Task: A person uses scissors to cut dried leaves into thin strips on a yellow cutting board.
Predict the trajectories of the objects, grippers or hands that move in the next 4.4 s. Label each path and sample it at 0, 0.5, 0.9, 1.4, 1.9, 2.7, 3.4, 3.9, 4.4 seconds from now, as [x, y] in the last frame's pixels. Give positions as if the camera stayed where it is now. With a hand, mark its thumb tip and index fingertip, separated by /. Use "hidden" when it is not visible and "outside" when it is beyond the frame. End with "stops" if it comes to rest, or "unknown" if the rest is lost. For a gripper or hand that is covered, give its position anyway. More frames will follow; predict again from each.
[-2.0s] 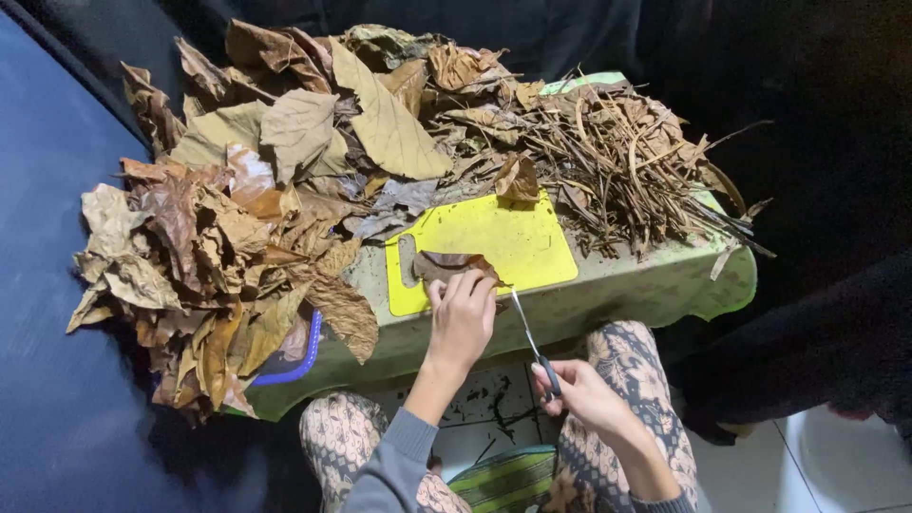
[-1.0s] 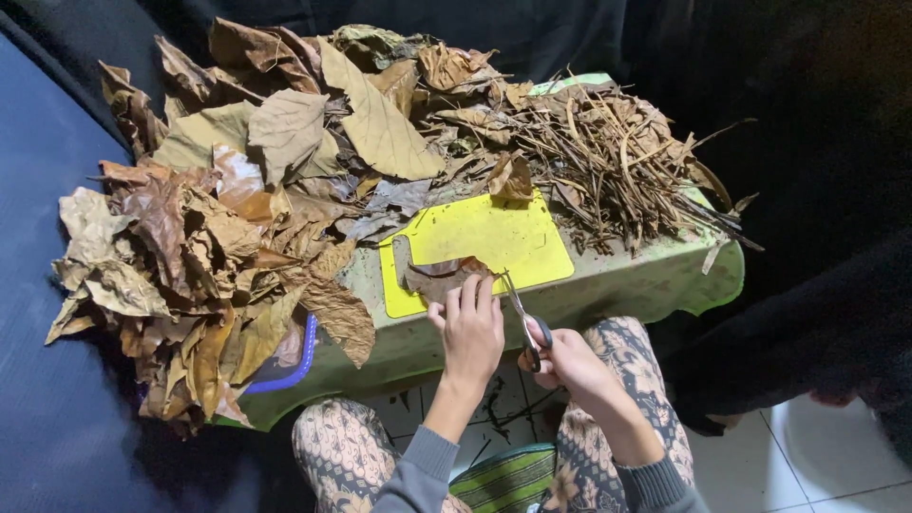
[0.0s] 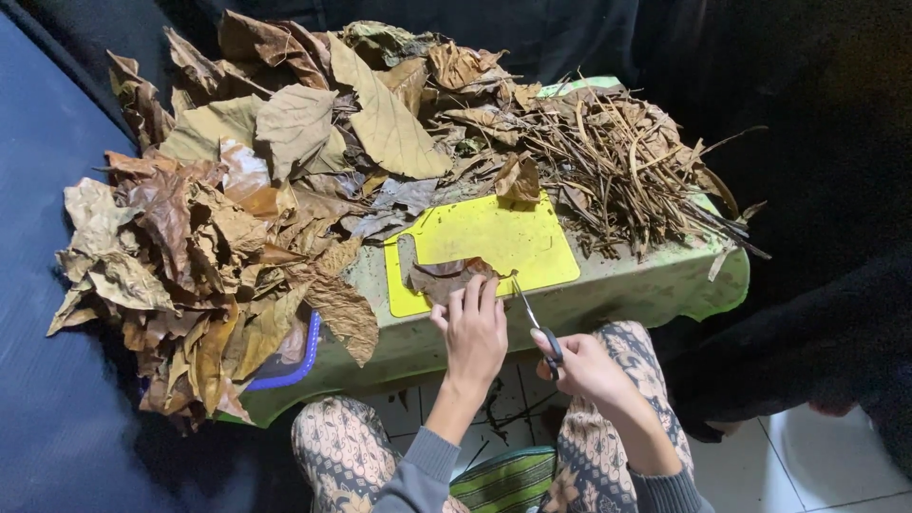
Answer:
black-handled scissors: [536, 325] [534, 319] [520, 325] [542, 304] [561, 325] [526, 354] [520, 349] stops
small brown dried leaf: [453, 279] [454, 280] [454, 280] [454, 281] [464, 263] stops
left hand: [497, 302]/[495, 282] [499, 305]/[495, 280] [500, 307]/[495, 280] [498, 305]/[495, 281] [488, 312]/[489, 291] [482, 310]/[485, 295] stops
right hand: [532, 335]/[545, 373] [536, 307]/[540, 353] [521, 347]/[533, 369] [546, 318]/[554, 347] [554, 342]/[562, 363] [523, 365]/[547, 399] [521, 383]/[547, 396] [519, 370]/[555, 385] [515, 359]/[549, 381]

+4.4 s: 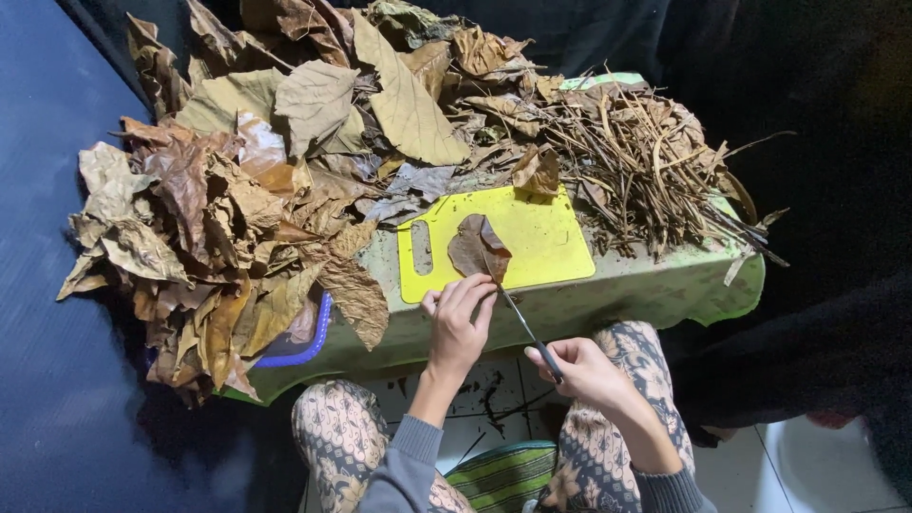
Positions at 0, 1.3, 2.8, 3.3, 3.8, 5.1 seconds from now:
black-handled scissors: [533, 339] [534, 332] [525, 327] [524, 326] [521, 318] [513, 305]
right hand: [526, 350]/[559, 374] [531, 344]/[551, 370] [519, 338]/[539, 366] [518, 337]/[537, 365] [517, 333]/[537, 361] [508, 320]/[536, 344]

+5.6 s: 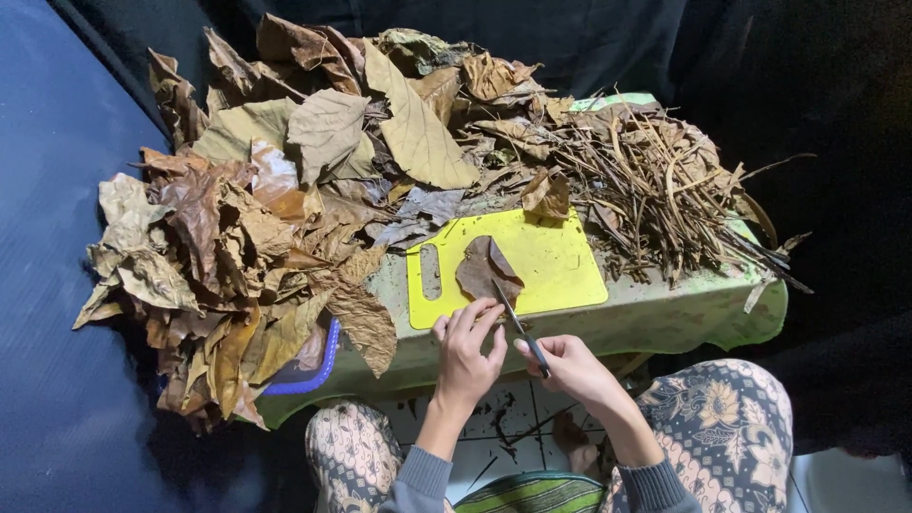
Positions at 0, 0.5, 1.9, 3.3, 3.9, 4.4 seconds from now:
black-handled scissors: [520, 331] [520, 328] [516, 329] [555, 340] [539, 332] [552, 317]
left hand: [500, 328]/[504, 309] [500, 329]/[505, 309] [506, 329]/[502, 309] [502, 331]/[501, 310] [469, 302]/[474, 299] [451, 277]/[449, 278]
right hand: [514, 343]/[533, 370] [514, 339]/[533, 368] [514, 339]/[525, 365] [558, 353]/[573, 379] [536, 344]/[557, 373] [553, 332]/[561, 361]

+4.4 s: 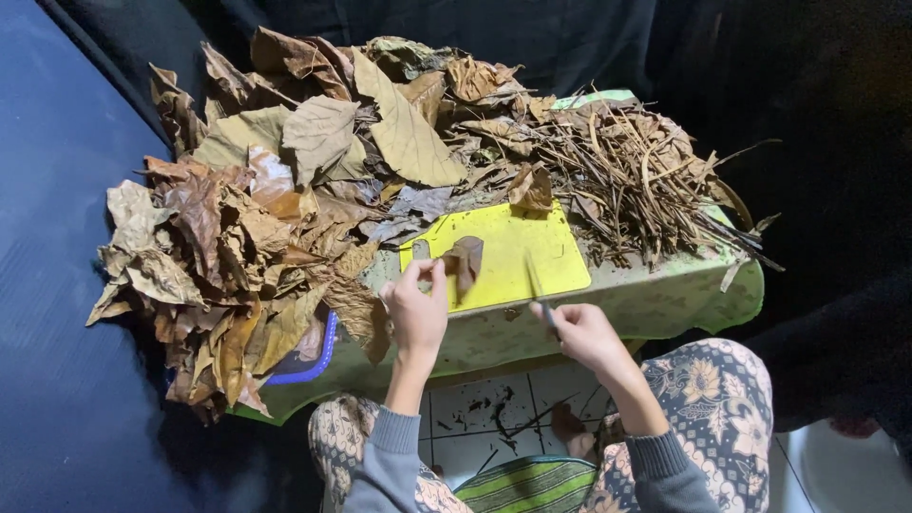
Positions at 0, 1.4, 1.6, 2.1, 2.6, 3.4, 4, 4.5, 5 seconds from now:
black-handled scissors: [540, 301] [503, 323] [505, 319] [504, 319] [506, 327] [517, 320] [515, 312] [511, 309] [511, 300]
small brown dried leaf: [463, 264] [467, 281] [472, 280] stops
left hand: [443, 265]/[442, 265] [481, 322]/[484, 318] [483, 324]/[483, 320] [480, 326]/[482, 321] [491, 323]/[493, 316] [480, 312]/[485, 297] stops
right hand: [542, 315]/[550, 342] [497, 331]/[516, 362] [499, 329]/[519, 360] [498, 329]/[519, 356] [500, 336]/[520, 362] [507, 325]/[533, 350] [506, 320]/[533, 342] [510, 317]/[535, 336] [508, 310]/[533, 334]

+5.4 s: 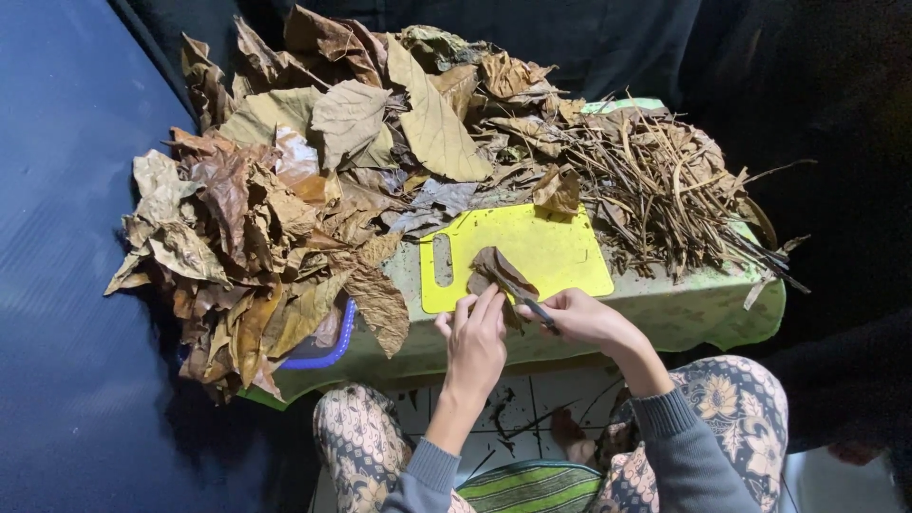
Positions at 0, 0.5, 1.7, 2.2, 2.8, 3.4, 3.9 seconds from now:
black-handled scissors: [524, 299] [532, 295] [526, 293] [515, 288] [556, 294] [544, 445] [531, 379]
right hand: [519, 311]/[548, 335] [537, 302]/[551, 329] [530, 312]/[559, 323] [532, 304]/[556, 314] [558, 315]/[563, 341] [544, 470]/[547, 485] [530, 395]/[539, 427]

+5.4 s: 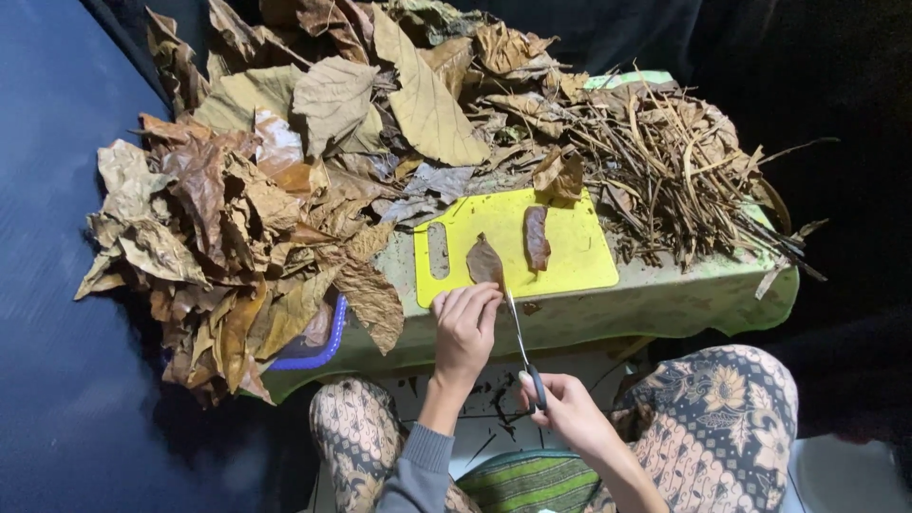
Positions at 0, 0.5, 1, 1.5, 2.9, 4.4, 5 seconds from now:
black-handled scissors: [524, 359] [519, 348] [521, 355] [517, 371] [523, 346] [522, 332] [522, 326]
right hand: [519, 372]/[534, 406] [513, 358]/[519, 393] [519, 368]/[531, 404] [509, 389]/[515, 420] [514, 357]/[539, 388] [514, 342]/[531, 383] [514, 335]/[524, 375]

